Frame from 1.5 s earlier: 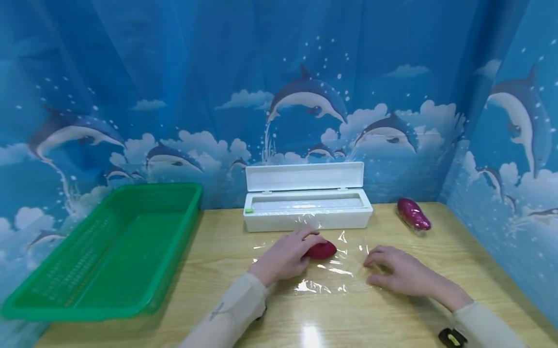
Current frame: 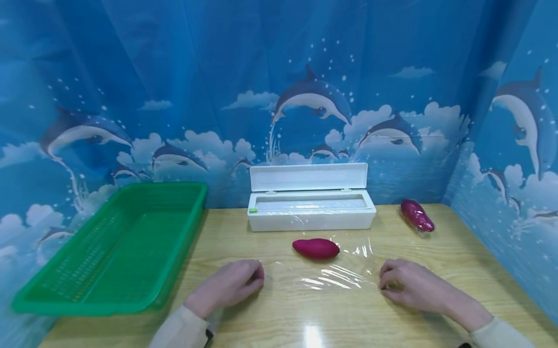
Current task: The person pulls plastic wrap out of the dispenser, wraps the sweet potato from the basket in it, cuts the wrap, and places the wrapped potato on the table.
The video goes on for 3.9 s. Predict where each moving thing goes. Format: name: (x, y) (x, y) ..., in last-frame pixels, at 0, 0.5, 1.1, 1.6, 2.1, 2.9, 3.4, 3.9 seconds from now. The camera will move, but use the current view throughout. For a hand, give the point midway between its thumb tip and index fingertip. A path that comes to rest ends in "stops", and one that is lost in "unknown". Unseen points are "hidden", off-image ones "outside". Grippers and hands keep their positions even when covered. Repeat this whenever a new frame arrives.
purple sweet potato: (316, 248) (316, 248) (316, 248) (316, 248) (316, 248) (316, 245) (315, 240) (316, 236)
clear plastic wrap sheet: (321, 264) (321, 260) (318, 244) (318, 243) (317, 244) (317, 243) (316, 238) (316, 234)
left hand: (262, 284) (262, 273) (265, 243) (265, 234) (259, 228) (305, 244) (307, 242) (309, 236)
right hand: (380, 294) (382, 283) (375, 243) (375, 238) (382, 239) (331, 250) (326, 243) (325, 239)

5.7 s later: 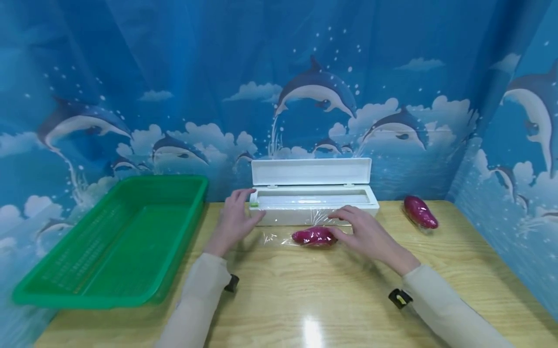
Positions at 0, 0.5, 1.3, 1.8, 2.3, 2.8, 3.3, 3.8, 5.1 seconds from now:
green slide cutter: (254, 205) (254, 205) (254, 205) (257, 203) (260, 204) (261, 204) (263, 204) (283, 204) (341, 203)
right hand: (327, 225) (295, 206) (259, 202) (254, 205) (258, 206) (259, 207) (263, 207) (282, 207) (340, 207)

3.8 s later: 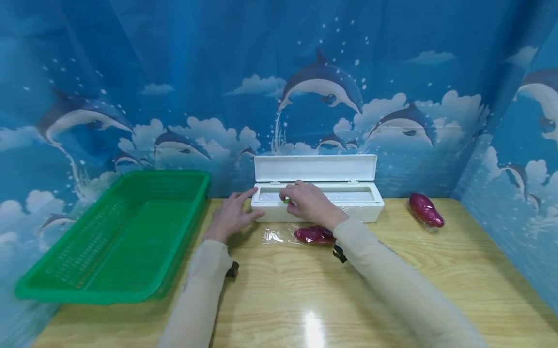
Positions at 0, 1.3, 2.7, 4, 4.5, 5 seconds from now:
clear plastic wrap sheet: (312, 233) (312, 233) (312, 233) (312, 233) (327, 241) (329, 247)
green slide cutter: (286, 201) (345, 201) (357, 201) hidden (379, 200) (379, 200)
left hand: (259, 200) (260, 199) (260, 200) (260, 200) (257, 209) (251, 226)
right hand: (285, 204) (344, 205) (355, 205) (361, 208) (373, 234) (365, 261)

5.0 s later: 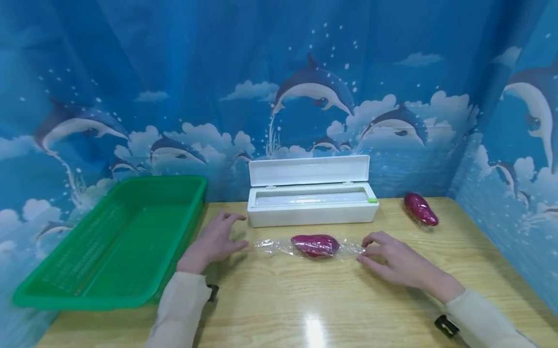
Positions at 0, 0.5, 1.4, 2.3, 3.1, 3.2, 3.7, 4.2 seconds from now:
purple sweet potato: (316, 245) (317, 244) (316, 244) (303, 252) (296, 249) (299, 251) stops
clear plastic wrap sheet: (315, 246) (320, 244) (316, 244) (299, 249) (298, 248) (300, 250) stops
left hand: (247, 229) (319, 249) (313, 242) (275, 227) (292, 249) (293, 249) (293, 247) (288, 247)
right hand: (360, 261) (359, 240) (326, 243) (308, 253) (303, 247) stops

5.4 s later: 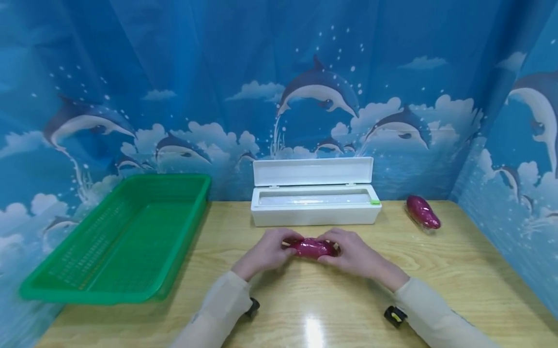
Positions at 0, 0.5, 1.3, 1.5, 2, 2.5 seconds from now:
purple sweet potato: (312, 248) (334, 243) (411, 211) (404, 209) stops
clear plastic wrap sheet: (312, 248) (334, 243) (411, 211) (404, 209) stops
left hand: (299, 246) (290, 221) (289, 216) stops
right hand: (316, 252) (341, 245) (417, 214) (409, 215) (404, 213) (400, 211)

